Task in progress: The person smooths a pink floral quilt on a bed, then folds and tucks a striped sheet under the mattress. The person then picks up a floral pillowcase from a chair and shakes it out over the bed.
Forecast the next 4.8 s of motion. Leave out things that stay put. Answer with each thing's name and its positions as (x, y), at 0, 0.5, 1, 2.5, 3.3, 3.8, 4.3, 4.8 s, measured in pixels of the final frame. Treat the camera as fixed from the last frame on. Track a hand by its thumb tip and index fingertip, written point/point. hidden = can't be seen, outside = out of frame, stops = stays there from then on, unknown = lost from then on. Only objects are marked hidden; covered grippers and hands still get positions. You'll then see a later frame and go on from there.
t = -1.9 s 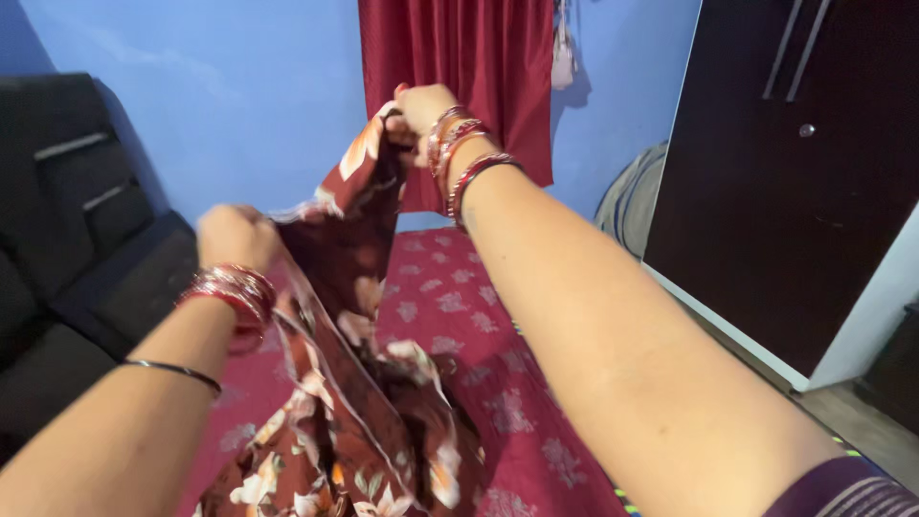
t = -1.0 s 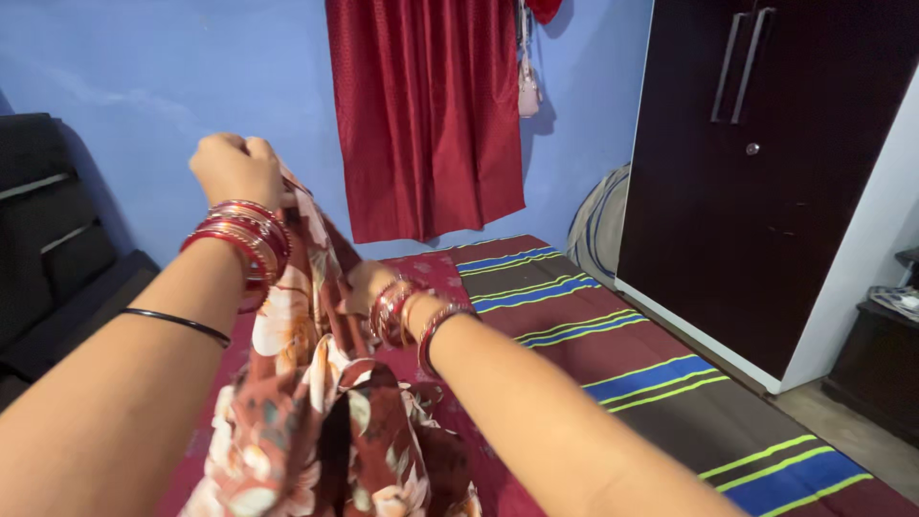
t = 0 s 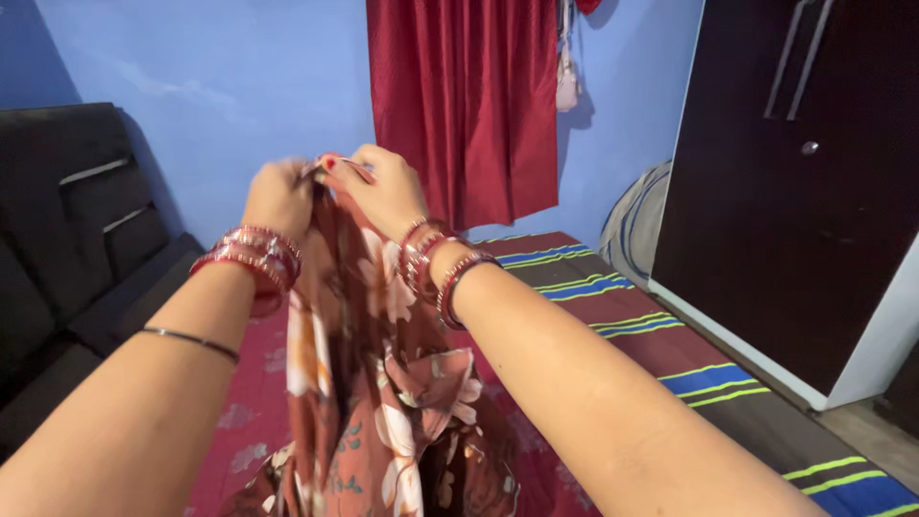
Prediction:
brown floral cloth: (376, 371) (328, 360) (371, 361) (394, 361) (431, 404) (358, 336) (377, 340) (384, 336)
left hand: (313, 181)/(323, 188) (204, 154)/(212, 176) (339, 241)/(334, 240) (286, 240)/(285, 250) (364, 228)/(358, 235) (263, 151)/(276, 141) (244, 257)/(250, 258) (265, 218)/(263, 230)
right hand: (331, 162)/(346, 181) (406, 330)/(419, 326) (331, 153)/(337, 156) (460, 277)/(479, 269) (485, 334)/(518, 280) (393, 311)/(409, 308) (429, 233)/(426, 236) (440, 198)/(436, 195)

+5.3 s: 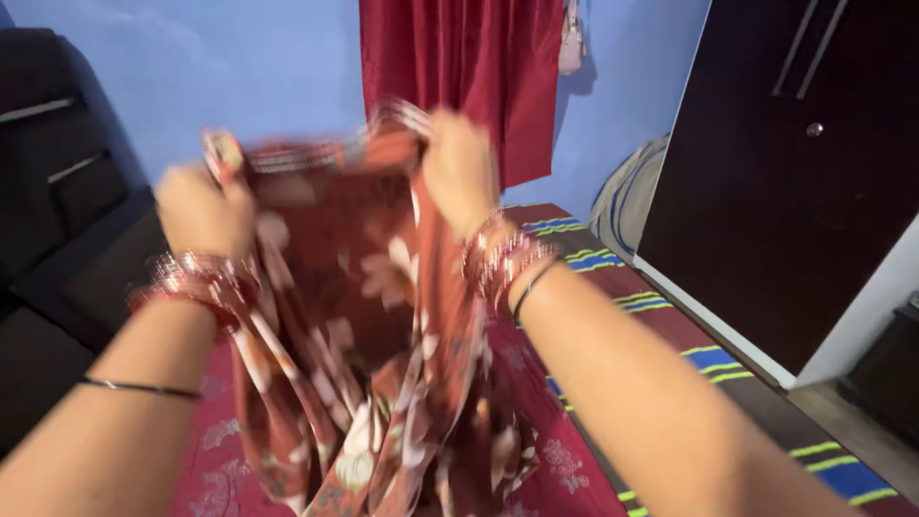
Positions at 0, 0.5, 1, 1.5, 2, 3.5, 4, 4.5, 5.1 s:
brown floral cloth: (366, 323) (391, 415) (392, 483) (369, 457) outside (342, 283) (366, 390) (359, 437) (305, 91)
left hand: (230, 172)/(226, 189) (334, 281)/(319, 294) (391, 436)/(355, 416) (291, 411)/(283, 399) outside (287, 258)/(264, 261) outside outside outside
right hand: (444, 134)/(432, 132) (385, 329)/(410, 285) (416, 333)/(412, 342) (422, 401)/(438, 349) outside/(465, 491) (405, 274)/(407, 269) outside outside outside

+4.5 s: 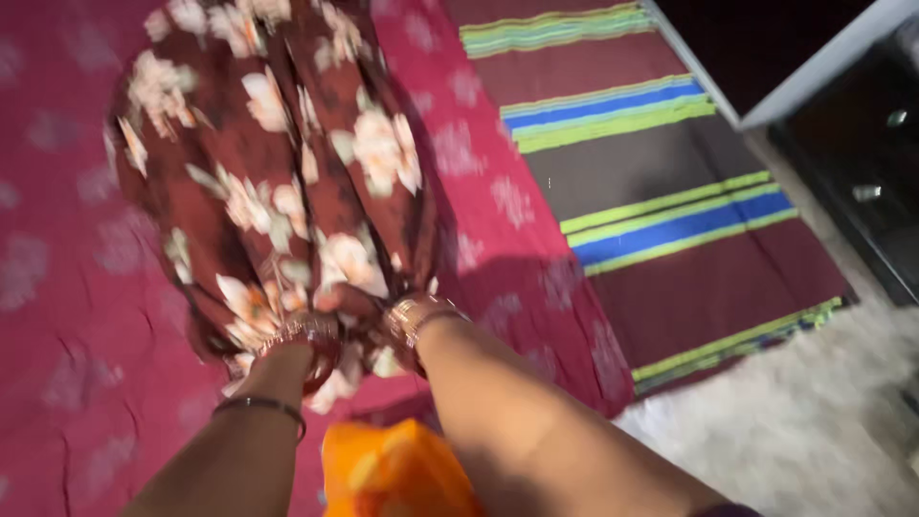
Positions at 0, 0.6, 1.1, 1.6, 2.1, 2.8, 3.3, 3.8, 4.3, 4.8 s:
brown floral cloth: (280, 187) outside outside (195, 92) (224, 255) (260, 392) outside (310, 174) (172, 228) outside

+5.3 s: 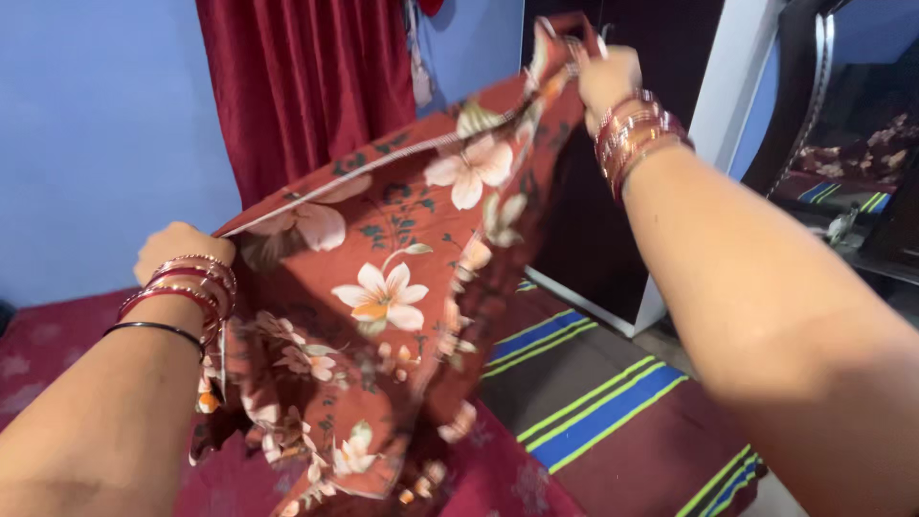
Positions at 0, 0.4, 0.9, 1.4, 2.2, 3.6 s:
brown floral cloth: (381, 302) (389, 287) (289, 309) (331, 264) (292, 290) (172, 503)
left hand: (216, 249)/(198, 257) (295, 91)/(283, 101) (245, 176)/(221, 169) (190, 233)/(169, 234) (222, 186)/(209, 174) (165, 425)/(157, 400)
right hand: (574, 44)/(570, 51) (384, 110)/(408, 58) (265, 86)/(251, 78) (515, 60)/(520, 67) (310, 156)/(313, 150) (113, 430)/(123, 422)

